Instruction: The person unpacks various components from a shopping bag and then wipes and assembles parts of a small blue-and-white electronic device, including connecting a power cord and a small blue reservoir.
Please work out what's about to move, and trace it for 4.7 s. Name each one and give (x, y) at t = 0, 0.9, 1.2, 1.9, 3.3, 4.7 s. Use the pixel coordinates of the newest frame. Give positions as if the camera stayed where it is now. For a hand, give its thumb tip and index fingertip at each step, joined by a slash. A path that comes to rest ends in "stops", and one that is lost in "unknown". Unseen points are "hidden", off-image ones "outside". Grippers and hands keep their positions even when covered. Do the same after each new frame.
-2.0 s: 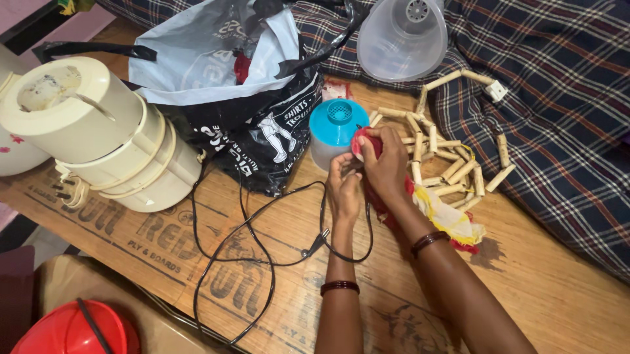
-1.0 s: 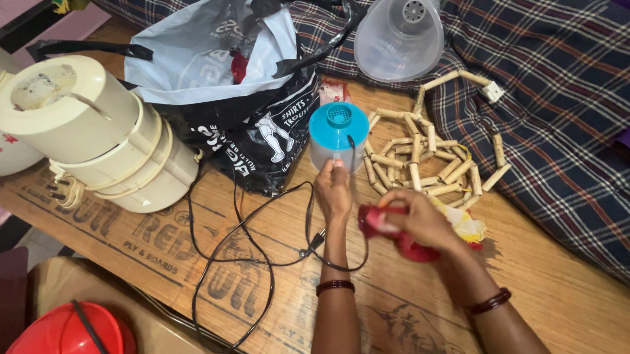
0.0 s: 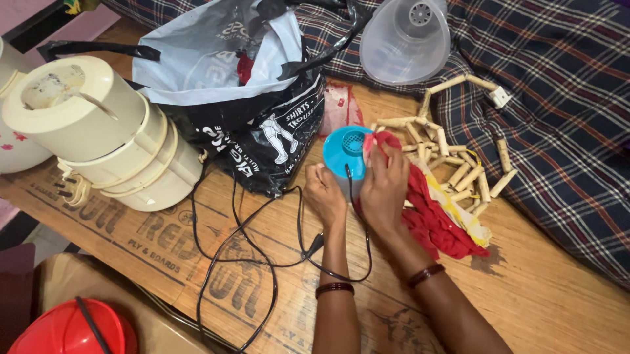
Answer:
white steamer jar with blue lid: (348, 162) (354, 167) (353, 168) (355, 170) (365, 167) (356, 167)
red, white and yellow cloth: (429, 206) (403, 199) (406, 205) (432, 214) (414, 207) (400, 210)
left hand: (320, 165)/(326, 175) (319, 166)/(322, 151) (329, 161)/(325, 155) stops
right hand: (370, 164)/(370, 147) (359, 135)/(343, 131) (369, 141)/(353, 134) (364, 195)/(355, 171) (329, 155)/(331, 150) (364, 138)/(350, 138)

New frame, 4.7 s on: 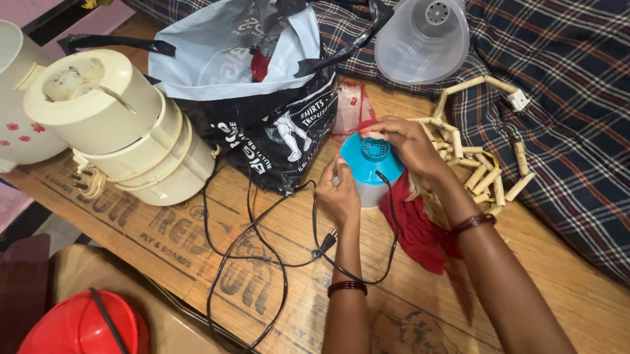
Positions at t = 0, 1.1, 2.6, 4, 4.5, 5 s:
white steamer jar with blue lid: (370, 166) (366, 168) (364, 175) (363, 194) (361, 179) (396, 164)
red, white and yellow cloth: (415, 211) (414, 212) (455, 219) (444, 236) (429, 232) (438, 228)
left hand: (341, 161)/(337, 157) (341, 161)/(338, 157) (318, 158)/(335, 161) (348, 163)/(371, 169) (349, 159)/(366, 155) (361, 167)/(365, 157)
right hand: (381, 137)/(366, 136) (372, 168)/(378, 154) (390, 213)/(402, 184) (412, 187)/(395, 181) (401, 195)/(400, 183) (441, 178)/(442, 170)

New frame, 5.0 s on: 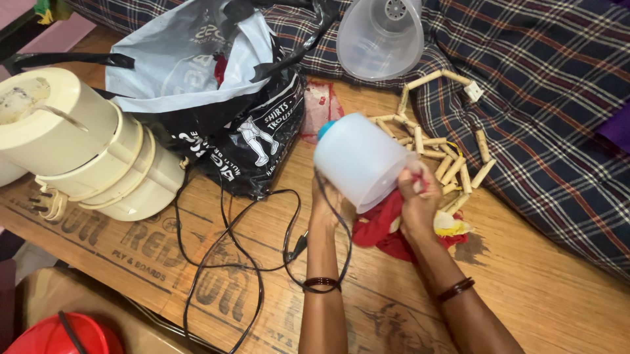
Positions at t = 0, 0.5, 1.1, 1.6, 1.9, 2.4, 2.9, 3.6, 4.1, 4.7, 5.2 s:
white steamer jar with blue lid: (362, 160) (382, 152) (350, 163) (351, 164) (355, 165) (349, 166) hidden hidden (348, 188) (345, 181) (341, 174)
red, white and yellow cloth: (404, 218) (406, 210) (401, 195) (395, 200) (396, 206) (401, 206) (408, 196) (406, 216) (408, 217) (402, 215) (397, 217)
left hand: (328, 165)/(333, 156) (346, 181)/(375, 162) (323, 182)/(341, 162) (325, 186)/(348, 164) (325, 185)/(348, 166) (321, 187)/(341, 163) unknown
right hand: (402, 171)/(403, 162) (432, 163)/(433, 157) (376, 196)/(371, 161) (390, 151)/(388, 120) (398, 146)/(399, 121) (388, 161)/(394, 135) (439, 152)/(422, 160) (400, 172)/(391, 169) (391, 169)/(387, 163) (385, 172)/(386, 159) (382, 170)/(380, 155)

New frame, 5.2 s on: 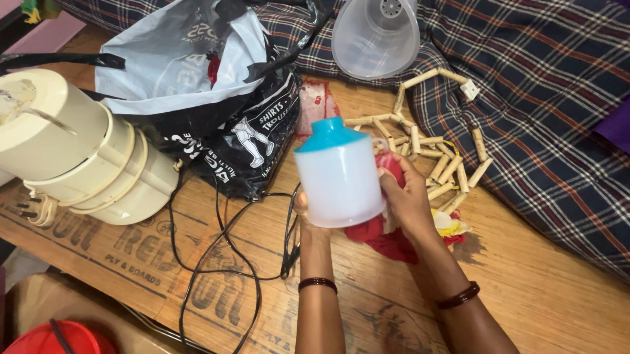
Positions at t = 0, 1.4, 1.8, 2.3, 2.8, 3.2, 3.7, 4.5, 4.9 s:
white steamer jar with blue lid: (338, 175) (337, 149) (329, 150) (341, 149) (331, 150) (301, 152) (305, 154) (313, 160) (316, 164)
red, white and yellow cloth: (396, 218) (394, 213) (407, 222) (386, 211) (395, 213) (404, 223) (402, 225) (404, 224) (405, 229)
left hand: (301, 191)/(322, 162) (316, 184)/(333, 156) (313, 187)/(326, 158) (337, 184)/(333, 160) (342, 175)/(310, 147) (340, 166)/(276, 158) (341, 167)/(271, 164) (342, 177)/(275, 168) (344, 189)/(284, 181)
right hand: (379, 172)/(377, 156) (373, 174)/(378, 167) (354, 196)/(355, 188) (391, 174)/(384, 166) (430, 167)/(417, 166) (353, 199)/(351, 192) (354, 193)/(359, 175) (360, 190)/(362, 183) (362, 188)/(367, 179)

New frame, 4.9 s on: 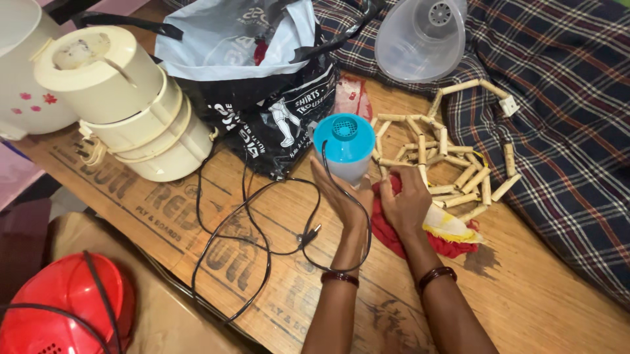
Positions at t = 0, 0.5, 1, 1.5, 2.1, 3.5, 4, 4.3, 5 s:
red, white and yellow cloth: (421, 223) (422, 228) (421, 233) (424, 231) (411, 222) (419, 224) (402, 222) stops
black power cord with plug: (270, 236) (270, 236) (268, 239) (275, 224) (400, 213) (383, 230) (389, 228) (416, 223) (417, 228)
left hand: (367, 176)/(311, 158) (385, 231)/(359, 201) (321, 240)/(303, 222) (327, 208)/(316, 201) (570, 210)/(554, 183) (349, 158)/(318, 133) stops
right hand: (386, 177)/(392, 170) (394, 175)/(393, 176) (396, 175)/(394, 178) (396, 176)/(395, 179) (397, 186)/(398, 186) (388, 174)/(391, 171) (393, 200)/(384, 171) (462, 177)/(442, 155) (515, 269)/(483, 250)

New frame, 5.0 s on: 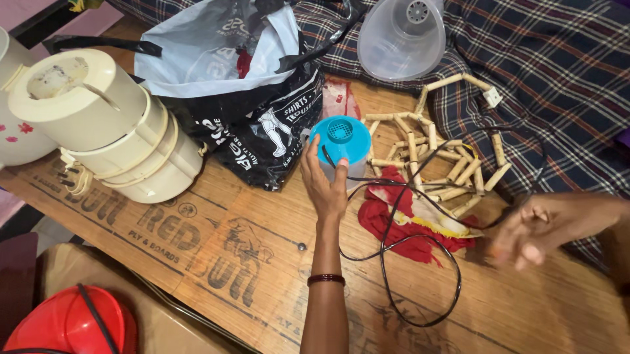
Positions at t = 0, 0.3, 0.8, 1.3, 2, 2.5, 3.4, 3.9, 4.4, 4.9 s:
white steamer jar with blue lid: (341, 150) (343, 150) (343, 152) (347, 154) (343, 159) (336, 161) (337, 166) (344, 171) stops
black power cord with plug: (423, 226) (418, 232) (414, 236) (411, 233) (410, 238) (412, 237) (407, 237) stops
left hand: (345, 161)/(317, 138) (339, 157)/(319, 137) (346, 159)/(319, 138) (344, 160)/(322, 138) (312, 152)/(311, 154) (342, 148)/(307, 137) (334, 152)/(318, 140) (335, 144)/(313, 141) (337, 152)/(331, 141) (339, 146)/(321, 140)
right hand: (526, 258)/(491, 242) (396, 189)/(388, 157) (377, 176)/(377, 174) (380, 132)/(386, 128) (366, 156)/(366, 139) (367, 166)/(368, 151) (361, 183)/(363, 158) (354, 193)/(363, 149) (370, 183)/(374, 151) (355, 188)/(363, 156)

